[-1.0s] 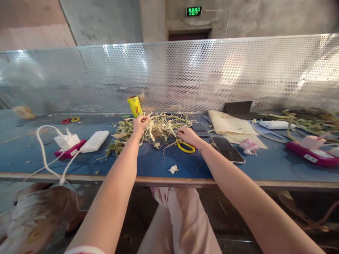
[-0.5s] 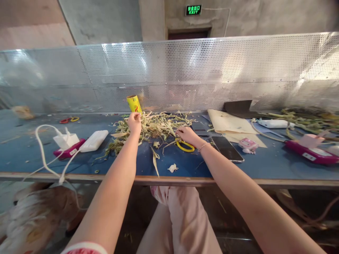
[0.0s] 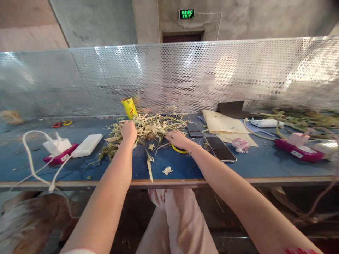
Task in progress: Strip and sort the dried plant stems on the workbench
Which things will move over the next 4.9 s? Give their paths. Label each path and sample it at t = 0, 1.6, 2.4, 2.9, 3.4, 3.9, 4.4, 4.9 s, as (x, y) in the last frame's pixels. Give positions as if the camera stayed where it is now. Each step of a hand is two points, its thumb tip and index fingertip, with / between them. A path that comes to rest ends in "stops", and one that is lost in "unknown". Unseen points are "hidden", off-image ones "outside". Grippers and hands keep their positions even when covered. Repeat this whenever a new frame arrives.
pale dried plant strip: hidden hidden hidden (156, 130) (159, 131) (164, 128) stops
left hand: (133, 127)/(136, 123) (157, 133)/(161, 132) (151, 131)/(157, 132) (153, 131)/(157, 134) (153, 129)/(156, 130) (165, 127)/(165, 127) stops
right hand: (166, 137)/(165, 134) (178, 117)/(176, 117) (165, 126)/(165, 126) (176, 116)/(176, 116) (174, 121)/(175, 117) (164, 127)/(166, 126) (164, 129)/(168, 128) (167, 128)/(169, 128)

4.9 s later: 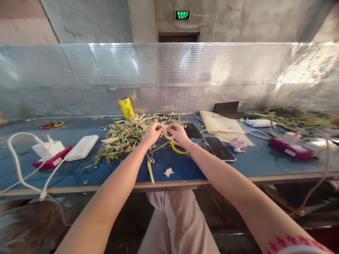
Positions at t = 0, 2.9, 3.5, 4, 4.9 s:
right hand: (166, 129)/(169, 129) (198, 128)/(195, 128) (165, 129)/(164, 128) (168, 128)/(165, 128) (168, 128)/(168, 127)

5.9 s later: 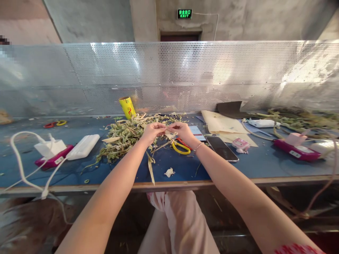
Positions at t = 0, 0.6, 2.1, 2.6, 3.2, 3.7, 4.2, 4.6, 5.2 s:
scissors with red and yellow handles: (179, 145) (179, 145) (179, 145) (179, 145) (179, 145) (179, 145) (179, 145) (179, 146) (176, 126)
pale dried plant strip: (168, 131) (168, 131) (168, 131) (170, 131) (170, 133) (173, 131) (171, 131) (154, 118) (142, 115)
left hand: (168, 129)/(165, 128) (168, 129)/(166, 128) (170, 131)/(165, 129) (168, 130)/(165, 129) (169, 132)/(167, 131) (171, 132)/(167, 131) (171, 134)/(169, 133) (157, 121)/(153, 122) (147, 119)/(146, 119)
right hand: (167, 130)/(168, 129) (168, 129)/(169, 129) (167, 130)/(168, 130) (167, 129)/(169, 129) (168, 130)/(169, 131) (169, 130)/(169, 125) (172, 127)/(169, 126) (180, 148)/(180, 146) (179, 130)/(183, 125)

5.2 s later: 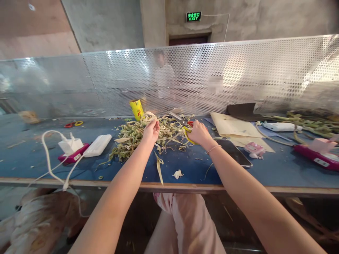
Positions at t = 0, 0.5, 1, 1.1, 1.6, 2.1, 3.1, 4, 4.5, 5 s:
scissors with red and yellow handles: (184, 127) (179, 125) (177, 126) (177, 126) (177, 126) (182, 126) (183, 134) (183, 127) stops
pale dried plant strip: (151, 116) (151, 112) (151, 112) (151, 112) (151, 112) (154, 114) (162, 114) (159, 120) stops
left hand: (156, 120)/(155, 120) (156, 117)/(155, 117) (158, 117)/(158, 116) (158, 117)/(158, 115) (157, 118)/(157, 115) (158, 118)/(156, 120) (164, 122)/(162, 123) (162, 121)/(158, 123) (165, 123)/(162, 123) (163, 121)/(162, 122)
right hand: (187, 131)/(191, 126) (179, 133)/(182, 124) (178, 133)/(181, 125) (178, 133)/(181, 125) (178, 132)/(179, 126) (180, 132)/(184, 129) (177, 136)/(184, 136) (180, 131)/(188, 132) (181, 135)/(187, 130) (182, 135)/(188, 131)

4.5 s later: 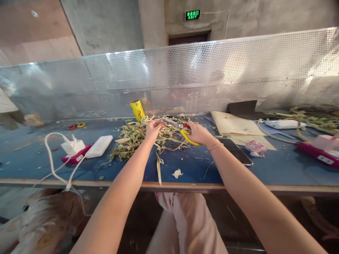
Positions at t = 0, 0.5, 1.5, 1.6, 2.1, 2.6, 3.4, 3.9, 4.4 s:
scissors with red and yellow handles: (183, 128) (183, 129) (182, 130) (182, 130) (185, 134) (187, 143) stops
pale dried plant strip: (160, 121) (160, 121) (162, 122) (162, 122) (166, 125) (175, 129) (178, 129) (178, 128) (175, 134)
left hand: (164, 123)/(162, 123) (162, 121)/(161, 122) (166, 124)/(164, 125) (166, 124)/(164, 125) (167, 124)/(165, 124) (176, 132)/(174, 130) (181, 134)/(176, 131) (179, 132)/(177, 130) (176, 130)/(174, 134)
right hand: (181, 134)/(186, 129) (181, 135)/(187, 131) (181, 134)/(187, 134) (181, 133)/(187, 134) (186, 135)/(191, 133) (177, 129)/(173, 128) (179, 132)/(178, 131) (180, 130)/(177, 130) (181, 146)/(185, 143)

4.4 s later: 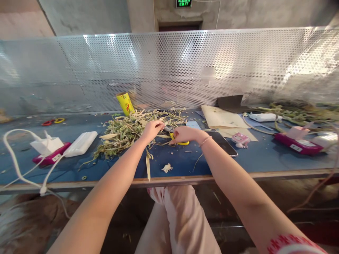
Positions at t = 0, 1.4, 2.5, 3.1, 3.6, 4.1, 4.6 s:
pale dried plant strip: (165, 129) (166, 130) (167, 124) (167, 123) (166, 119) stops
left hand: (165, 125)/(164, 129) (166, 127)/(166, 128) (169, 128)/(169, 128) (168, 127)/(168, 127) (167, 123)/(159, 122) (167, 126)/(166, 123) (167, 121)/(167, 123)
right hand: (171, 141)/(175, 138) (173, 134)/(175, 138) (168, 126)/(165, 127) (169, 124)/(166, 125) (175, 115)/(173, 114) (172, 117)/(169, 114) (170, 118)/(169, 117)

